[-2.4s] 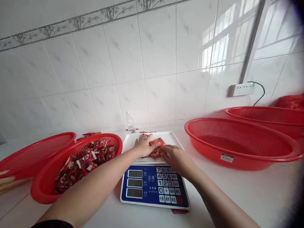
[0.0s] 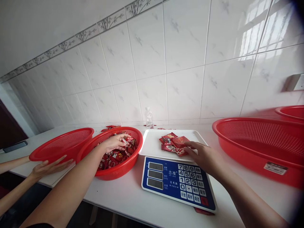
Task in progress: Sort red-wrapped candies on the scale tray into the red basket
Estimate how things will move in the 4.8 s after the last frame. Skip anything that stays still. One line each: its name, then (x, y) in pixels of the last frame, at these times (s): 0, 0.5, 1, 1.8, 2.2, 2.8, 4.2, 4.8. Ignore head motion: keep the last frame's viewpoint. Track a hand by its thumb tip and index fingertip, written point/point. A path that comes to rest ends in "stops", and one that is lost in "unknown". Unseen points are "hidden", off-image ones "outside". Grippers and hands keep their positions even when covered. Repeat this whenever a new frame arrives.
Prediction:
bunch of flat red candy packets: (180, 143) (180, 143) (180, 143) (180, 143) (180, 143) (180, 143) (181, 144) (182, 131)
left hand: (129, 144)/(131, 138) (130, 141)/(127, 139) (129, 141)/(128, 137) (129, 138)/(128, 135) (128, 140)/(129, 136) (128, 140)/(128, 137) (151, 146)/(153, 137) (150, 142)/(152, 136)
right hand: (186, 147)/(183, 146) (186, 147)/(183, 145) (185, 147)/(183, 146) (186, 148)/(183, 146) (186, 147)/(183, 146) (186, 148)/(183, 146) (180, 155)/(177, 137) (183, 131)/(185, 132)

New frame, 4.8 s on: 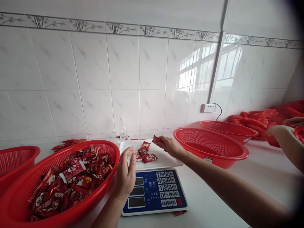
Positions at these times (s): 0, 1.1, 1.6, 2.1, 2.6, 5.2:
bunch of flat red candy packets: (158, 141) (192, 145) stops
bunch of small red candies: (148, 157) (142, 154) (179, 131) hidden hidden hidden
left hand: (134, 155)/(134, 149) (132, 154)/(132, 147) (133, 154)/(133, 148) (131, 154)/(131, 147) (138, 156)/(136, 147) (134, 145)/(134, 144)
right hand: (158, 141)/(159, 142) (144, 163)/(137, 155) (179, 133)/(175, 132) (153, 147)/(151, 141) (143, 153)/(140, 145) (171, 158)/(168, 156)

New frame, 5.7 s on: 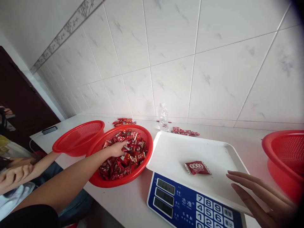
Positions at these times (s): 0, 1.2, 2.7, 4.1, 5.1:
dark red COCO candy: (197, 168) (197, 168) (206, 167) (211, 169) (228, 175)
left hand: (127, 157)/(127, 149) (141, 158)/(140, 153) (213, 181)/(207, 154) unknown
right hand: (236, 191)/(229, 180) (234, 190)/(227, 179) (239, 186)/(226, 178) (232, 188)/(223, 181) (238, 181)/(229, 167)

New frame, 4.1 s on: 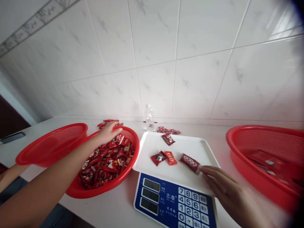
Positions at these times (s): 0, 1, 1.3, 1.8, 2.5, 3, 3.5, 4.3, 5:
red basket full of candies: (105, 161) (105, 161) (105, 161) (105, 161) (105, 161) (105, 161) (105, 161) (103, 160) (119, 137)
dark red COCO candy: (190, 163) (203, 167) (197, 158) (110, 116) hidden hidden hidden hidden hidden
right hand: (207, 178)/(200, 172) (211, 171)/(204, 159) (210, 172)/(206, 159) (209, 173)/(206, 160) (205, 174)/(200, 166) (206, 173)/(199, 167) (205, 178)/(200, 169) stops

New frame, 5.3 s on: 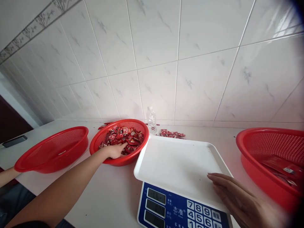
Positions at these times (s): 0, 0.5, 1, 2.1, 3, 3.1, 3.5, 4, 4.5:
red candy with gold edges: hidden hidden (154, 145) (197, 159) stops
dark red COCO candy: hidden (123, 153) (163, 163) (208, 179) stops
left hand: (127, 156)/(128, 144) (125, 145)/(126, 141) (152, 141)/(153, 136) (186, 163)/(188, 156) (130, 153)/(133, 147) (127, 159)/(132, 152) (131, 153)/(132, 152) (132, 136)/(132, 135) (142, 133)/(141, 133)

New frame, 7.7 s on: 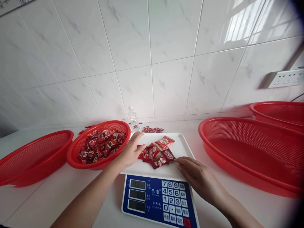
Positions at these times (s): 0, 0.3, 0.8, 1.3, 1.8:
dark red COCO candy: (169, 155) (169, 155) (153, 155) (212, 132) (238, 150)
dark red candy with white print: (159, 161) (159, 161) (160, 157) (216, 134) (238, 162)
left hand: (144, 144)/(144, 134) (119, 146)/(122, 140) (116, 155)/(122, 151) stops
right hand: (180, 166)/(174, 163) (169, 167)/(162, 155) (161, 158)/(157, 156) (220, 137)/(218, 133) (154, 157)/(149, 143)

